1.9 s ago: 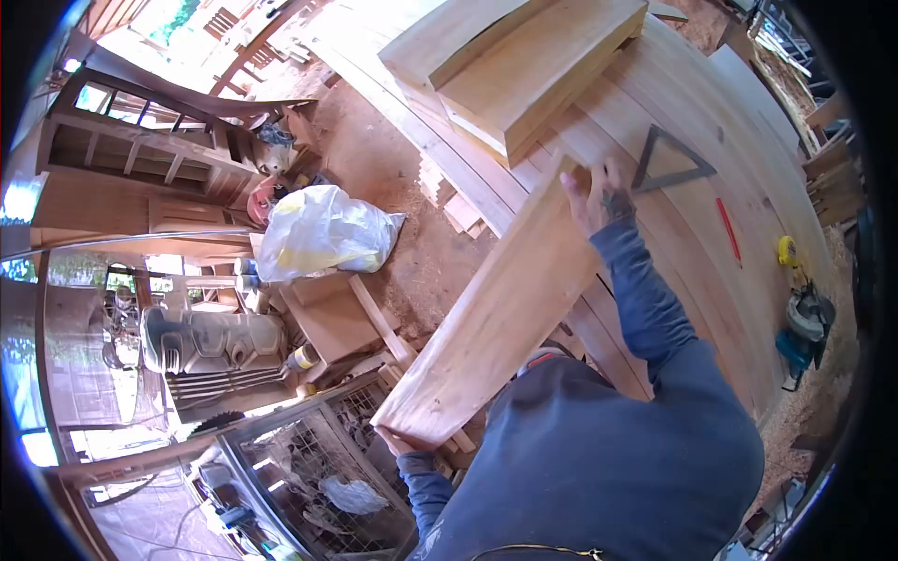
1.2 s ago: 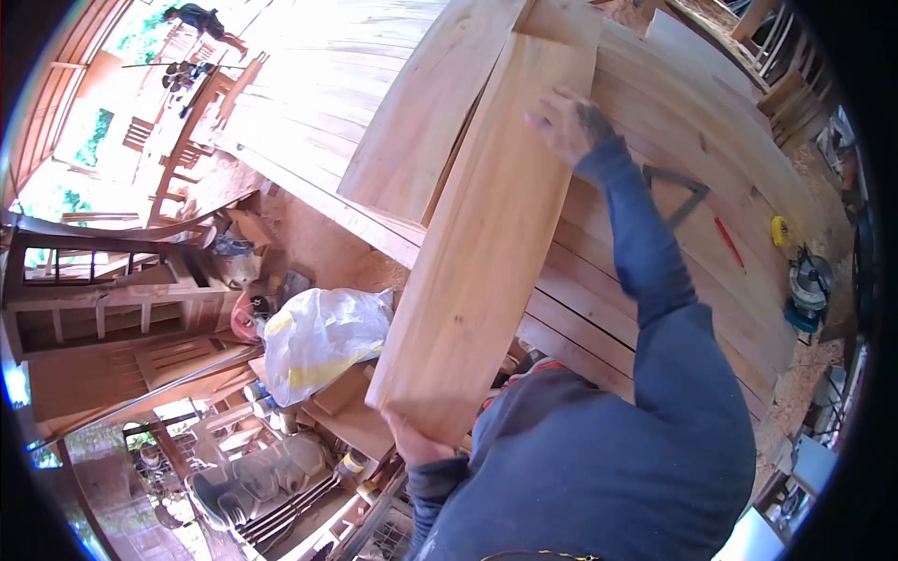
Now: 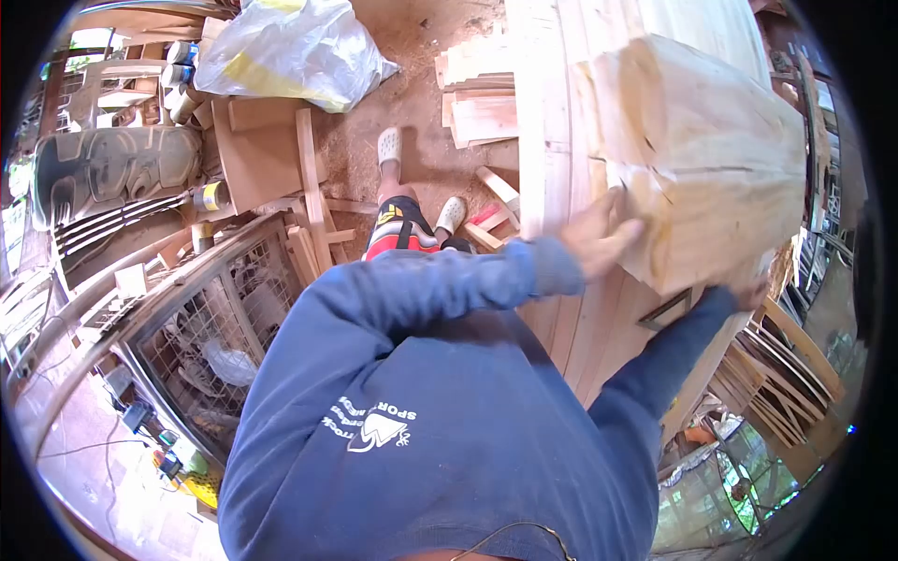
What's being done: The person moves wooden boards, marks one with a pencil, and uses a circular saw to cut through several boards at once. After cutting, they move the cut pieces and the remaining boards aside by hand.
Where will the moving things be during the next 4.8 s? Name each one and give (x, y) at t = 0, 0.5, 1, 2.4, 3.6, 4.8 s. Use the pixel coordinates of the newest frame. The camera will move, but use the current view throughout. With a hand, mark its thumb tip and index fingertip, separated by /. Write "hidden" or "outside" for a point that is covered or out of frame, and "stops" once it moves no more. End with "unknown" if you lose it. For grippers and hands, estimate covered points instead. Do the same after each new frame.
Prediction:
smooth pale wooden board: (718, 224) (740, 276) stops
wooden board with dark streak: (480, 59) (480, 59) (537, 81) (326, 228) (509, 366) (521, 385)
left hand: (629, 220)/(601, 188) (393, 103)/(395, 108) (482, 50)/(477, 33) (386, 206)/(394, 227) (552, 501)/(545, 501) (595, 454)/(591, 449)
right hand: (756, 274)/(757, 269) (457, 102)/(456, 104) (510, 63)/(499, 68) (477, 372)/(469, 362) (546, 491)/(537, 482) (633, 442)/(636, 438)

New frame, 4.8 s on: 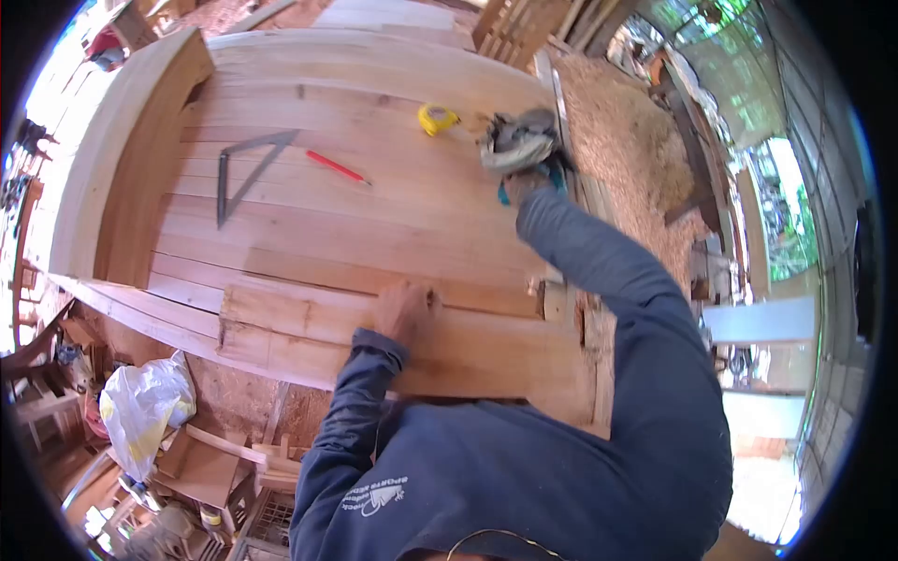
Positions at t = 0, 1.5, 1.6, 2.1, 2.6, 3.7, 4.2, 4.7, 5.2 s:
wooden board with dark streak: (407, 351) (454, 354) (443, 352) (422, 356) (413, 351) (414, 359) stops
teal circular saw: (525, 154) (551, 445) stops
left hand: (436, 294)/(425, 300) (557, 357)/(545, 326) (553, 371)/(548, 326) (547, 382)/(549, 327) (545, 375)/(547, 328) (546, 376)/(548, 336) (550, 377)/(548, 337) (550, 395)/(549, 336) (545, 394)/(549, 337)
right hand: (513, 181)/(515, 173) (553, 469)/(558, 460) (551, 468)/(556, 457) (552, 466)/(557, 466) (548, 468)/(558, 464) (553, 466)/(558, 467) (553, 465)/(560, 466) stops

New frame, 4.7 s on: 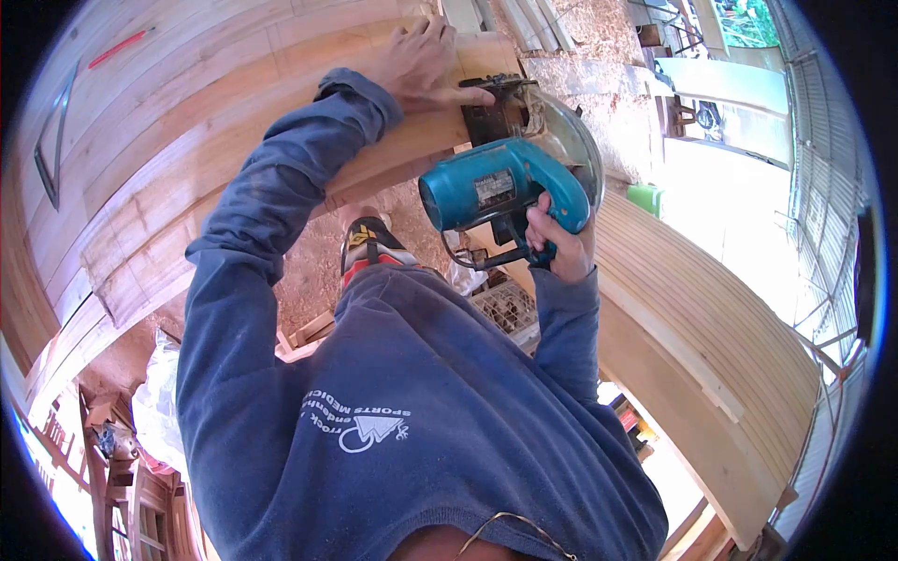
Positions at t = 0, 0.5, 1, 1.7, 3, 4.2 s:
wooden board with dark streak: (264, 157) (263, 156) (266, 162) (273, 177) (289, 212) (326, 212)
left hand: (483, 107)/(443, 32) (475, 109)/(443, 33) (480, 98)/(448, 39) (484, 96)/(449, 54) (483, 97)/(456, 76) (458, 118)/(438, 97)

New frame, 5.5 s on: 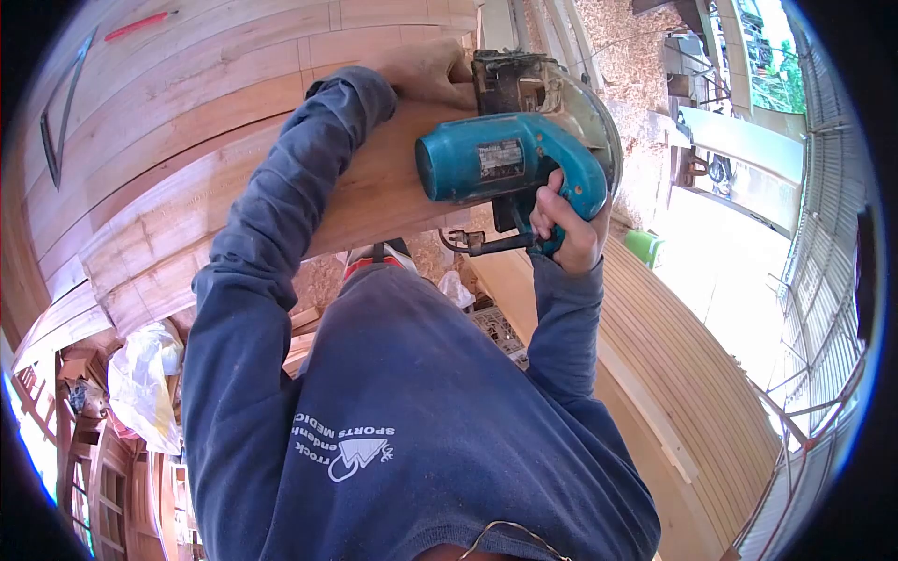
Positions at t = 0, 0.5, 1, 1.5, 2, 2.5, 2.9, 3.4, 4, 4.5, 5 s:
wooden board with dark streak: (323, 182) (328, 192) (277, 188) (251, 178) (239, 185) (236, 172) (219, 172) (264, 224) (225, 289) (199, 219) (214, 145)
teal circular saw: (519, 151) (520, 147) (564, 215) outside outside outside outside stops
left hand: (470, 103)/(442, 95) (480, 110)/(455, 108) (459, 64)/(449, 61) (448, 47)/(447, 36) (424, 45)/(421, 30) (424, 41)/(427, 36) (369, 128)/(396, 109) (409, 358)/(398, 324) (292, 419)/(304, 382) (220, 442)/(230, 417) (68, 315)/(82, 322)
right hand: (545, 190)/(554, 186) (546, 185)/(553, 181) (593, 264)/(602, 244) outside outside outside (513, 34)/(506, 52) (523, 210)/(501, 214) (405, 372)/(392, 364) (335, 313)/(317, 293) (423, 46)/(447, 34)

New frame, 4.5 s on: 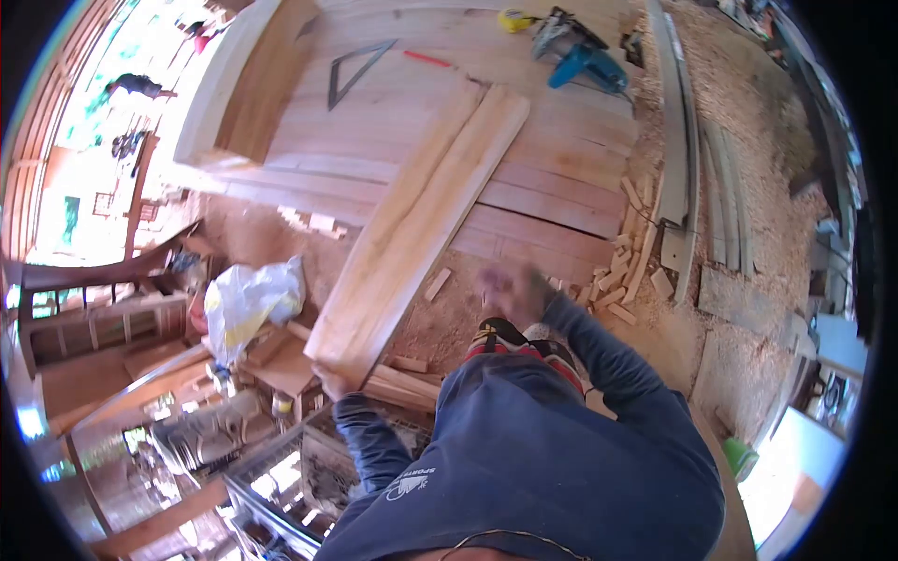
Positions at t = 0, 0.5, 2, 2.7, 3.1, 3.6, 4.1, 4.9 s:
wooden board with dark streak: (414, 224) (463, 182) (487, 152) (519, 161) (511, 166) stops
teal circular saw: (575, 53) (575, 53) (730, 288) (640, 256) (632, 254) stops
left hand: (311, 360)/(328, 359) (285, 198)/(287, 213) (509, 123)/(503, 119) (624, 150)/(608, 149) (632, 176)/(623, 144) (627, 201)/(630, 145) stops
right hand: (492, 291)/(488, 278) (598, 182)/(615, 180) (728, 292)/(740, 278) (638, 280)/(649, 275) (633, 279)/(643, 271) (633, 279)/(644, 270) (632, 272)/(640, 278) (631, 273)/(640, 278)

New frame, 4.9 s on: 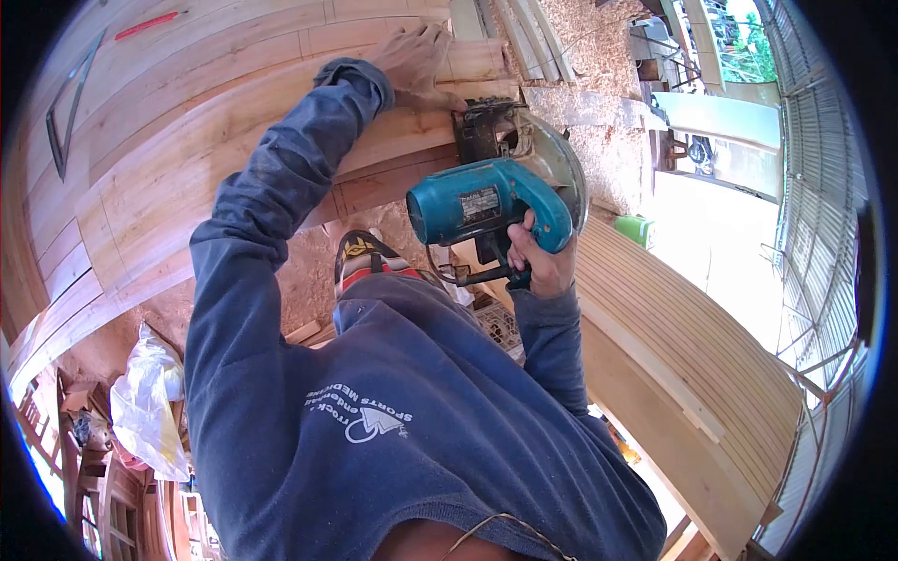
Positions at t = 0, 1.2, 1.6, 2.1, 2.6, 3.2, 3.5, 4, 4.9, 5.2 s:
wooden board with dark streak: (281, 144) (283, 153) (287, 153) (299, 148) (303, 156) (308, 166) (308, 173) (307, 182) (315, 193) (317, 197)
left hand: (460, 110)/(443, 33) (463, 112)/(442, 37) (450, 80)/(441, 45) (432, 70)/(429, 53) (434, 77)/(433, 58) (435, 85)/(436, 65) (436, 89)/(437, 69) (438, 95)/(439, 70) (439, 106)/(442, 88) (442, 112)/(440, 87)

